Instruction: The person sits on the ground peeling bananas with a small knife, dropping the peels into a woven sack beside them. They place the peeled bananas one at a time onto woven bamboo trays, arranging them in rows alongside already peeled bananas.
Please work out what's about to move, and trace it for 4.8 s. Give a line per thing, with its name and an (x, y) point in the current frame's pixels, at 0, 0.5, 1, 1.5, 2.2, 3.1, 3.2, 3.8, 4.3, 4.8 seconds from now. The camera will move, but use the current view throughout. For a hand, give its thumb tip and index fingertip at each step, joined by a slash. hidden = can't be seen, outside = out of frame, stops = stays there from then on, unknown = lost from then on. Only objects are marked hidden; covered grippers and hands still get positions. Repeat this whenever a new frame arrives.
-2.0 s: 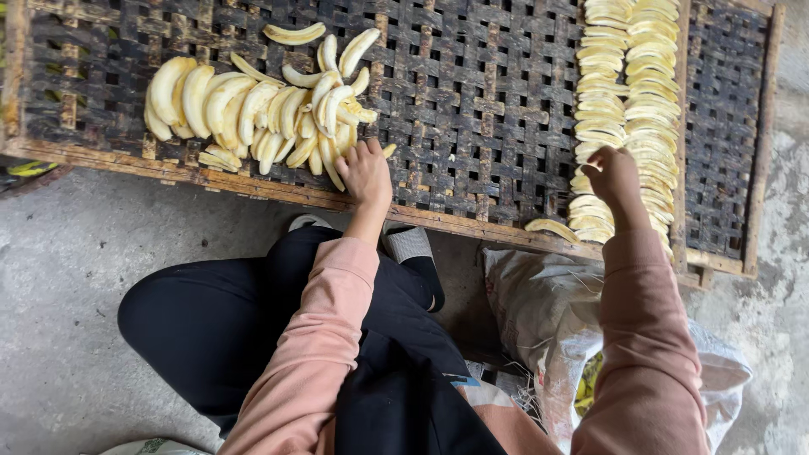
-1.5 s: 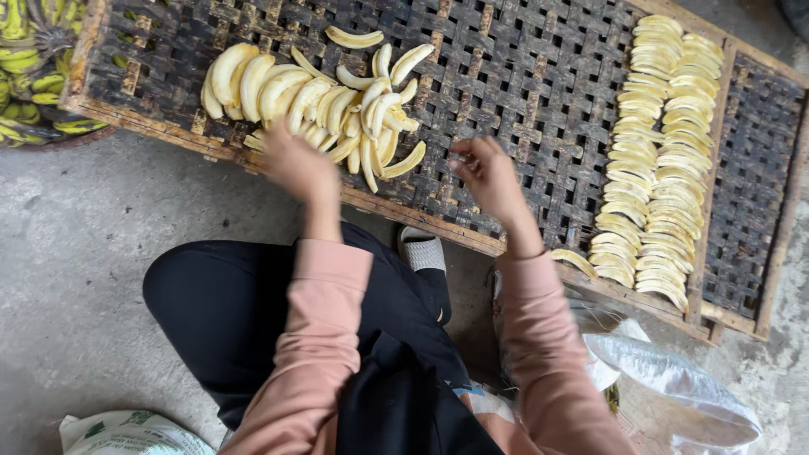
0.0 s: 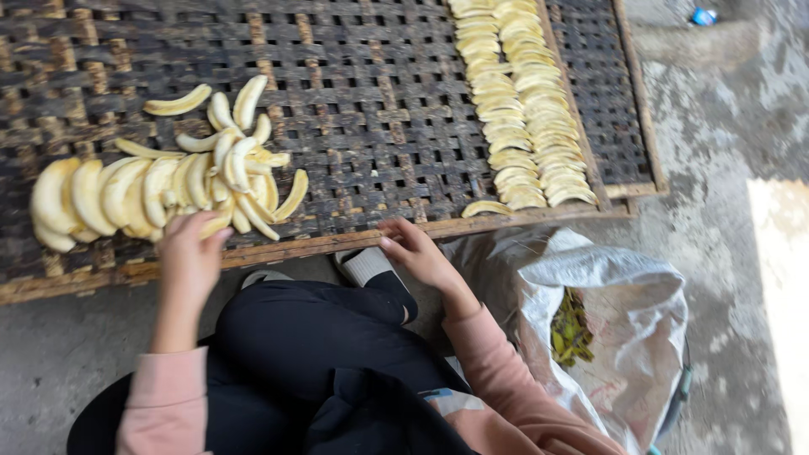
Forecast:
short peeled banana slice: (215, 225) (469, 170) (507, 149) (500, 143) (512, 76) (502, 20) (501, 21) hidden hidden hidden
curved peeled banana slice: (295, 196) (295, 196) (295, 196) (295, 196) (295, 196) (295, 196) (295, 196) (289, 185) (361, 195) (477, 194)
handful of peeled banana slices: (235, 159) (235, 159) (235, 159) (235, 159) (235, 159) (235, 159) (235, 159) (237, 146) (259, 146) (278, 136)
left hand: (227, 229)/(214, 211) (481, 174)/(480, 150) (508, 145)/(503, 135) (509, 137)/(498, 135) (484, 104)/(463, 91) (400, 64)/(385, 53) (393, 62)/(378, 51) (246, 145)/(194, 126) (246, 148)/(232, 138) (296, 156)/(273, 135)
right hand: (381, 241)/(376, 228) (491, 143)/(489, 142) (523, 127)/(520, 120) (510, 136)/(515, 127) (513, 56)/(512, 56) (495, 23)/(501, 13) (491, 23)/(497, 18) (291, 205)/(270, 194) (365, 189)/(360, 182) (481, 191)/(480, 185)

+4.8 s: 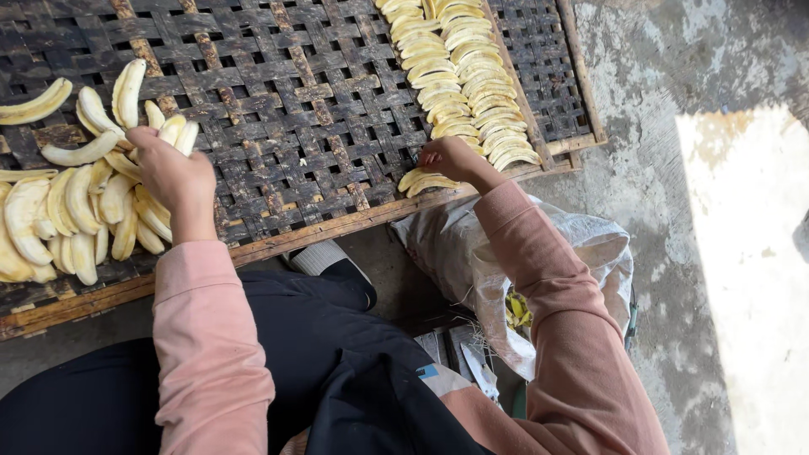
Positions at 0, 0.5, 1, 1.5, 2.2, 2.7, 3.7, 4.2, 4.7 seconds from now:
handful of peeled banana slices: (174, 134) (380, 125) (352, 132) (383, 148) (359, 138) (352, 141) (360, 128) (383, 115) hidden
left hand: (197, 159)/(160, 137) (392, 133)/(374, 112) (362, 129)/(356, 116) (393, 141)/(383, 126) (362, 123)/(369, 121) (363, 134)/(363, 134) (361, 129)/(358, 118) (380, 133)/(350, 115) (307, 134)/(303, 113)
right hand: (421, 169)/(419, 163) (401, 137)/(383, 126) (404, 148)/(399, 145) (395, 137)/(393, 132) (382, 157)/(370, 133) (403, 117)/(400, 119) (400, 119)/(396, 113) (387, 99)/(381, 97) (334, 93)/(322, 85)

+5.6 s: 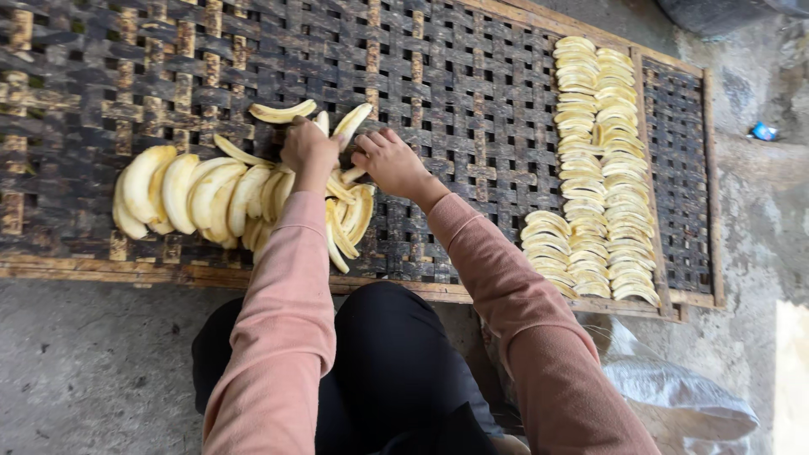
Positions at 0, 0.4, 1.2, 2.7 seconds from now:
small peeled banana slice: (354, 173) (528, 159) (581, 225) hidden
handful of peeled banana slices: (317, 126) (316, 118) (506, 191) (511, 197)
left hand: (345, 134)/(305, 126) (331, 131)/(312, 116) (533, 197)/(522, 185) (532, 188)/(535, 185)
right hand: (369, 169)/(358, 159) (519, 181)/(525, 165) (566, 192)/(559, 172) (539, 201)/(537, 176)

